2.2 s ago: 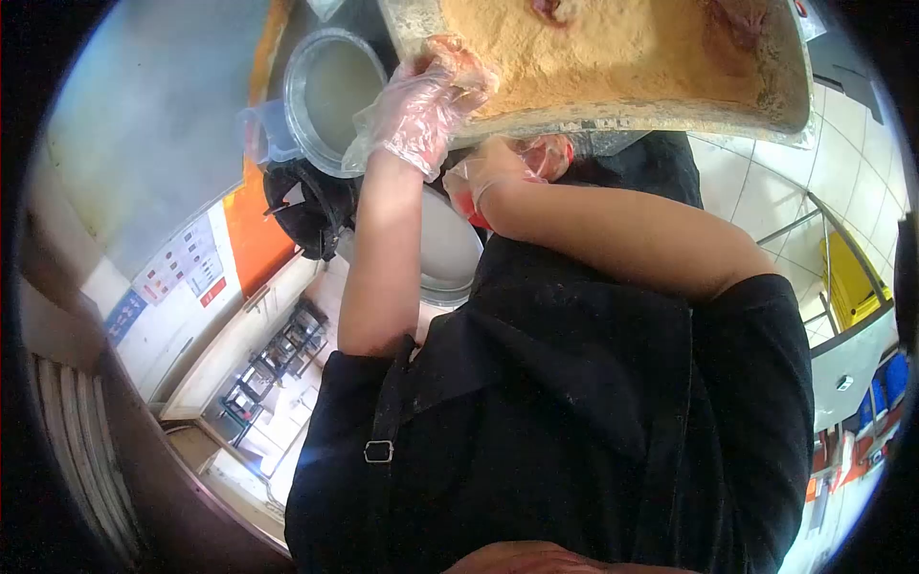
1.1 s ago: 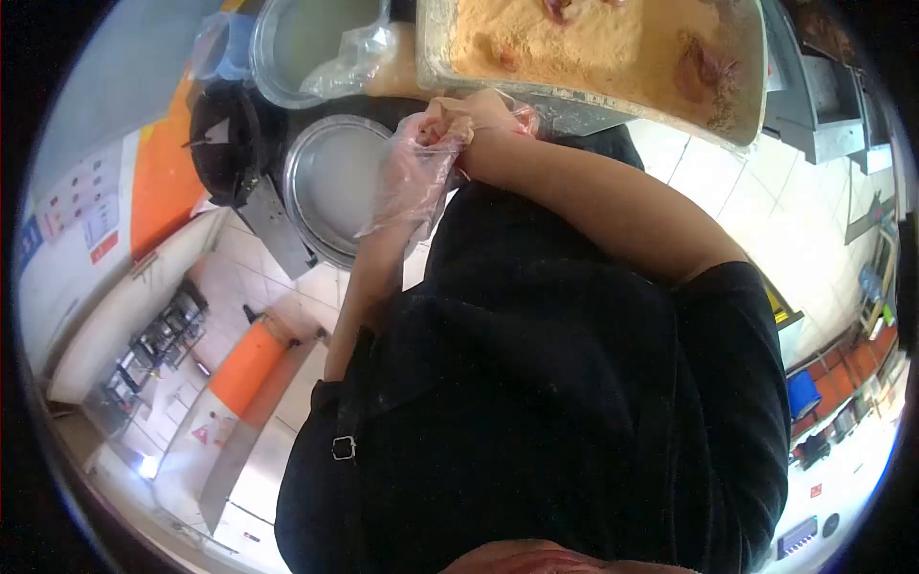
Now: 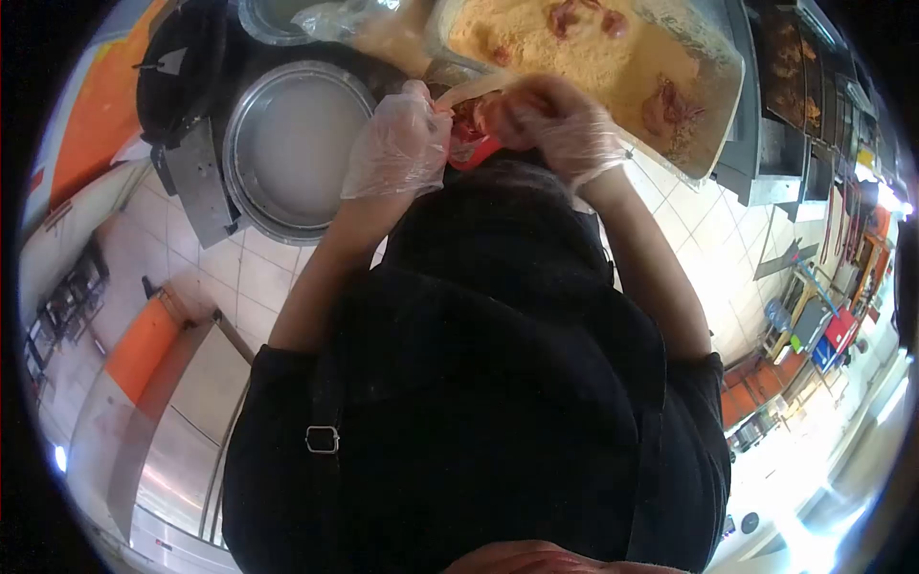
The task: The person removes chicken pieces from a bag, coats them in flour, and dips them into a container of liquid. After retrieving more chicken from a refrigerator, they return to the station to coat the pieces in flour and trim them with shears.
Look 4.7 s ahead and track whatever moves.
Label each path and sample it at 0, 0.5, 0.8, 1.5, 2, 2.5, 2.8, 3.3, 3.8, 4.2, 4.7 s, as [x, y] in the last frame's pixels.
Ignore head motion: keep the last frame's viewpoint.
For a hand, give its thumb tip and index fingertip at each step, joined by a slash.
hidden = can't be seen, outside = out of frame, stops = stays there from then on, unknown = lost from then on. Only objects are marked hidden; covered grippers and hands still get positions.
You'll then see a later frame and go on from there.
red and clear plastic bag of chicken: [471, 126] [478, 121] [472, 116] [465, 107] [449, 105] [446, 103] [429, 107] [446, 116] [444, 142] [452, 145] [476, 124]
ragged raw chicken piece: [514, 112] [562, 32] [514, 43] [495, 34] [516, 38] stops
left hand: [448, 110]/[427, 112] [444, 118]/[419, 123] [434, 108]/[412, 116] [429, 100]/[406, 113] [415, 114]/[400, 111] [408, 114]/[395, 118] [422, 117]/[411, 111] [426, 135]/[412, 129] [431, 135]/[413, 136] [432, 134]/[428, 136] [449, 133]/[436, 131]
right hand: [515, 112]/[514, 90] [570, 21]/[566, 9] [528, 43]/[524, 40] [481, 55]/[498, 54] [519, 49]/[518, 55] [530, 23]/[545, 18] [431, 122]/[423, 115] [451, 133]/[451, 131] [450, 137]/[453, 135] [457, 146]/[469, 140] [456, 155]/[463, 140]

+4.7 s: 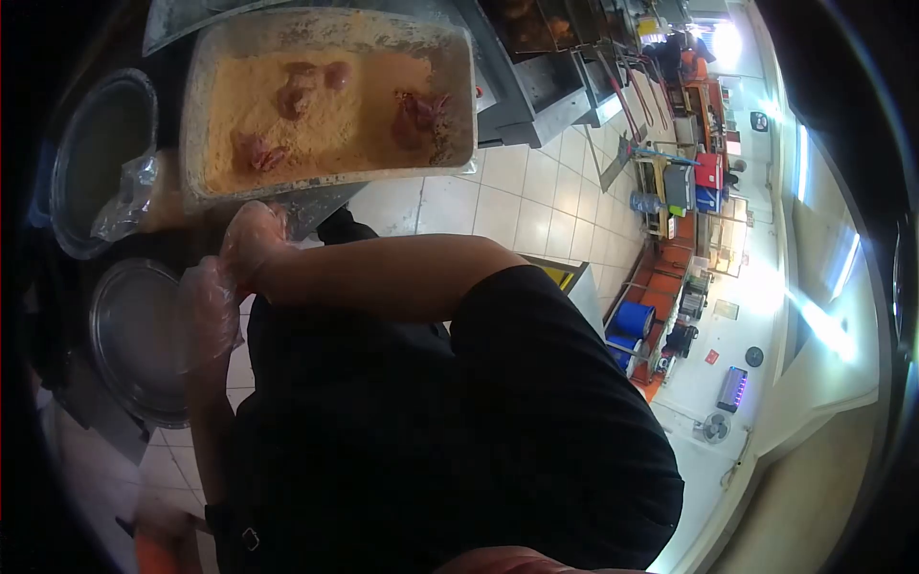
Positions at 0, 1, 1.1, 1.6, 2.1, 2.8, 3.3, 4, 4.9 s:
long raw chicken piece: hidden [282, 205] [284, 205] [276, 202] [256, 200] [265, 201] [267, 204] [238, 221] [233, 209]
left hand: [231, 273]/[223, 275] [208, 270]/[199, 260] [207, 267]/[199, 258] [209, 270]/[198, 243] [220, 249]/[211, 222] [210, 236]/[214, 241] [226, 242]/[233, 230] [197, 230]/[212, 232] [201, 193]/[189, 202]
right hand: [252, 282]/[251, 266] [251, 235]/[245, 224] [248, 234]/[243, 220] [247, 233]/[230, 225] [231, 237]/[223, 238] [239, 235]/[242, 235] [240, 237]/[244, 243] [222, 258]/[223, 249] [248, 263]/[245, 251]

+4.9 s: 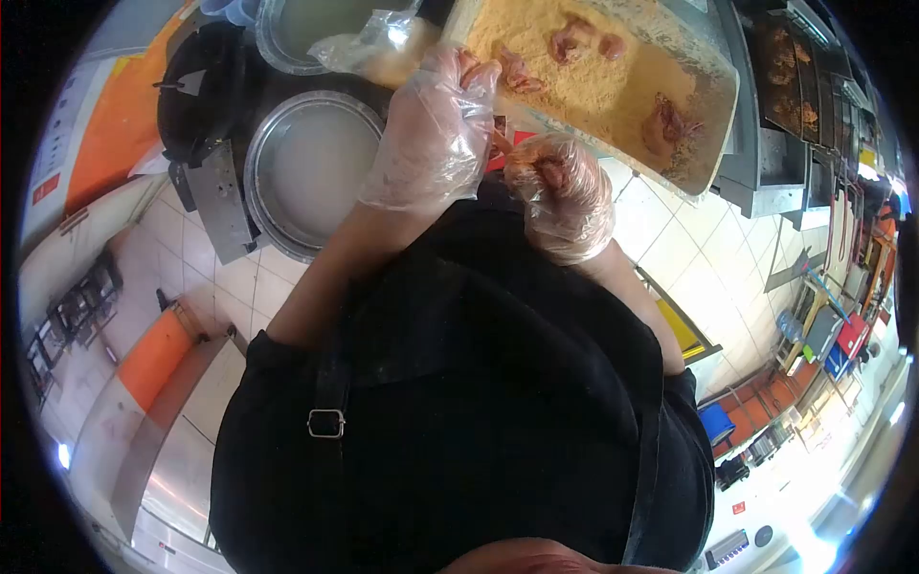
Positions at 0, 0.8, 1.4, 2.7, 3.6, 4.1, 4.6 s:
red and clear plastic bag of chicken: [503, 141] [503, 141] [492, 136] [438, 122] [479, 123] [476, 127] [477, 183]
long raw chicken piece: [485, 108] [461, 101] hidden [509, 47] [509, 47] [509, 47] hidden
left hand: [496, 74]/[474, 74] [469, 109]/[457, 104] [469, 164]/[484, 142] [376, 106]/[383, 89] [445, 134]/[417, 60] [457, 87]/[419, 39] [437, 194]/[420, 184]
right hand: [507, 163]/[514, 152] [654, 126]/[591, 119] [558, 23]/[563, 4] [564, 133]/[559, 118] [733, 148]/[748, 129] [732, 161]/[738, 143] [733, 141]/[729, 132]

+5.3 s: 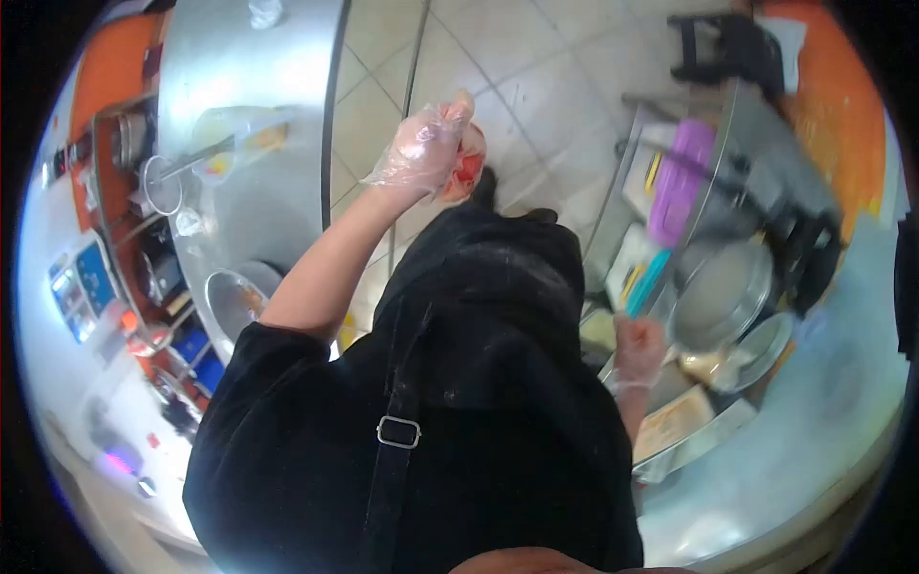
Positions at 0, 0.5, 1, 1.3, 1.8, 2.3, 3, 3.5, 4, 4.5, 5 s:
red and clear plastic bag of chicken: [461, 162] outside hidden hidden outside outside hidden hidden hidden hidden hidden
left hand: [485, 123]/[474, 150] outside unknown
right hand: [629, 331]/[636, 344] outside outside unknown

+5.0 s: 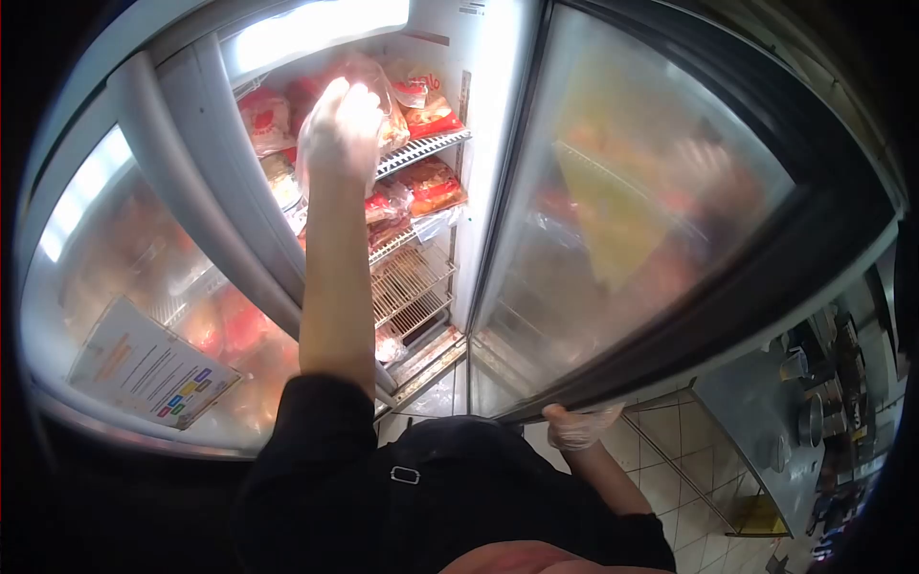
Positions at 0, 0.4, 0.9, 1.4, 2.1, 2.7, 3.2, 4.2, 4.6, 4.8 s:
glass refrigerator door with orange sign: [646, 222] [453, 186] [543, 226] [543, 226] [543, 226] [543, 226] hidden hidden hidden hidden
left hand: [344, 100]/[349, 93] [364, 402]/[359, 415] [412, 358]/[404, 374] [562, 263]/[550, 270] [686, 245]/[681, 245] [717, 241]/[713, 238] [782, 307]/[779, 305] [808, 315]/[804, 312] [805, 319]/[801, 317] [812, 322]/[809, 324]
right hand: [550, 397]/[603, 361] [403, 396]/[407, 345] [607, 300]/[603, 303] [673, 320]/[669, 328] [731, 295]/[727, 300] [722, 314]/[720, 319] [727, 338]/[723, 341] [821, 341]/[821, 342] [813, 347]/[813, 348] [815, 337]/[813, 339]

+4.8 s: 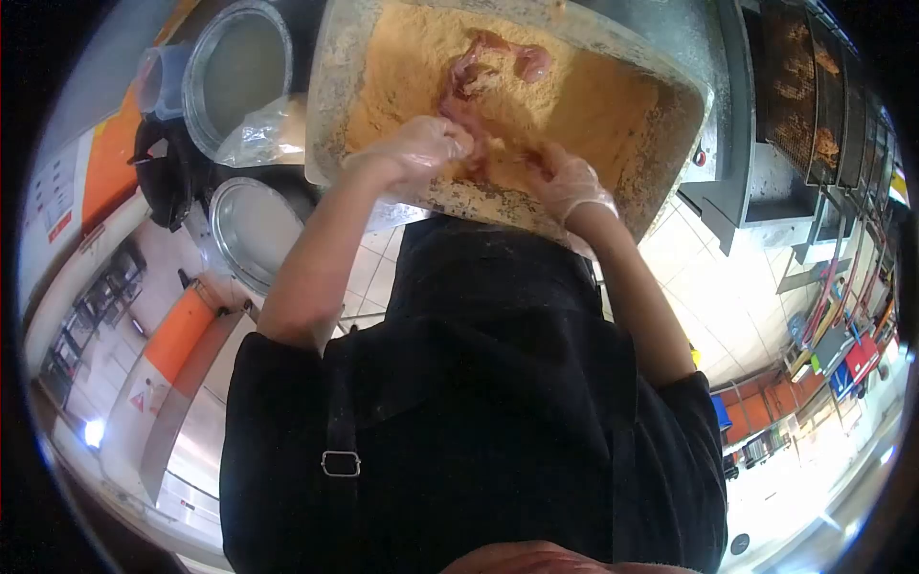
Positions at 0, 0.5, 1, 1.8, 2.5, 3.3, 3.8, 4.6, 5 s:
large raw chicken piece: [536, 162] hidden hidden [511, 153] [512, 155] [512, 159] hidden hidden hidden
curled raw chicken piece: [478, 59] [487, 119] hidden hidden hidden hidden hidden hidden hidden
small round raw chicken piece: [533, 63] [506, 125] hidden hidden hidden hidden hidden hidden hidden
left hand: [458, 143]/[454, 139] [478, 93]/[486, 71] [483, 134]/[472, 113] [428, 115]/[424, 108] [483, 146]/[474, 148] [447, 144]/[440, 144] [429, 141]/[417, 132] [410, 141]/[412, 138] [350, 145]/[350, 142]
right hand: [545, 166]/[554, 145] [501, 135]/[501, 111] [496, 171]/[498, 139] [537, 106]/[557, 85] [503, 135]/[524, 123] [511, 113]/[540, 106] [488, 150]/[485, 144] [549, 148]/[566, 144] [536, 140]/[545, 137]

